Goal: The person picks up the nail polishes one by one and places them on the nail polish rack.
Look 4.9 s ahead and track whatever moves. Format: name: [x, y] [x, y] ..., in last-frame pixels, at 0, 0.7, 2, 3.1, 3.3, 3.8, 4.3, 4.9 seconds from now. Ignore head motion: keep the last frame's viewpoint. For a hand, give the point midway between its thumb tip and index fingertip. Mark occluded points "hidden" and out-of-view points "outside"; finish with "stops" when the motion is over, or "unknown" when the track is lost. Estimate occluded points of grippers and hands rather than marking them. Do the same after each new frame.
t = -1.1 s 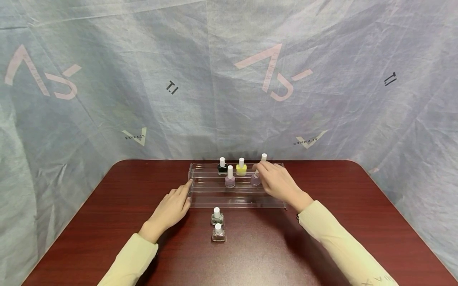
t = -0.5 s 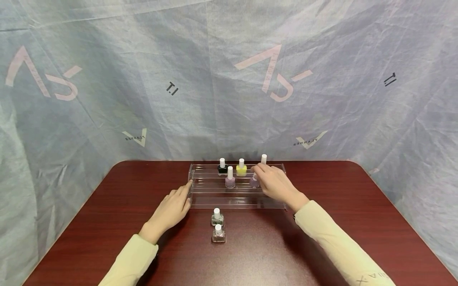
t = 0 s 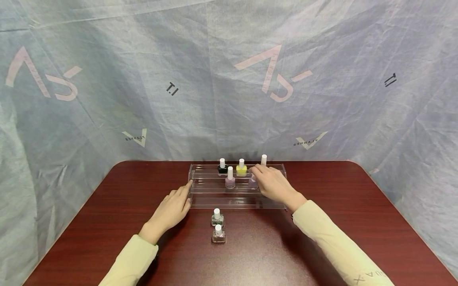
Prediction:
right hand: [255, 175] [254, 174] [253, 173] [254, 174] [251, 177] [245, 191] [239, 202] [230, 211]

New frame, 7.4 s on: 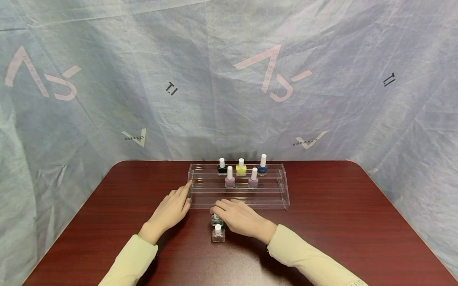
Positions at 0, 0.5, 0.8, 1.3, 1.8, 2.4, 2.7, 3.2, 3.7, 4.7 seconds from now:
silver-green glitter nail polish bottle: [216, 218] [218, 214] [221, 208] [225, 200] [228, 195] stops
right hand: [214, 214] [219, 207] [222, 201] [225, 194] [230, 189] [231, 190] [231, 191] stops

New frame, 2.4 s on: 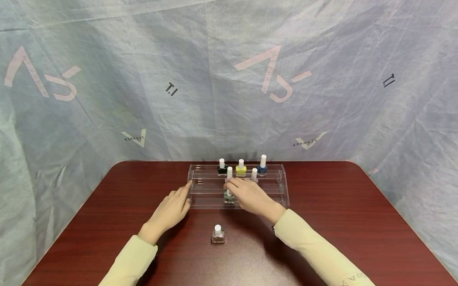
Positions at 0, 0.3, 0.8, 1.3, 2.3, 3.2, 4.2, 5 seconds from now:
right hand: [231, 190] [230, 191] [229, 192] [228, 192] [227, 191] [225, 208] [219, 227] [217, 233]

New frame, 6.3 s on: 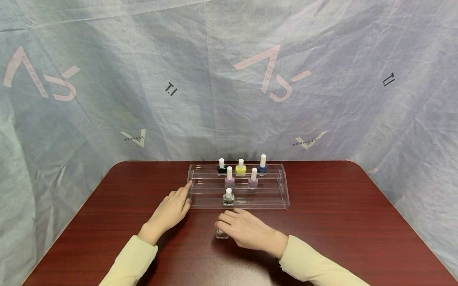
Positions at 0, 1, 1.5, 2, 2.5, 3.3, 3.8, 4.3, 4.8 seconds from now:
bronze glitter nail polish bottle: [221, 233] [237, 219] [244, 211] [249, 202] [252, 195] [253, 196] [253, 197] [254, 197] hidden
right hand: [223, 227] [241, 215] [248, 206] [254, 198] [255, 192] stops

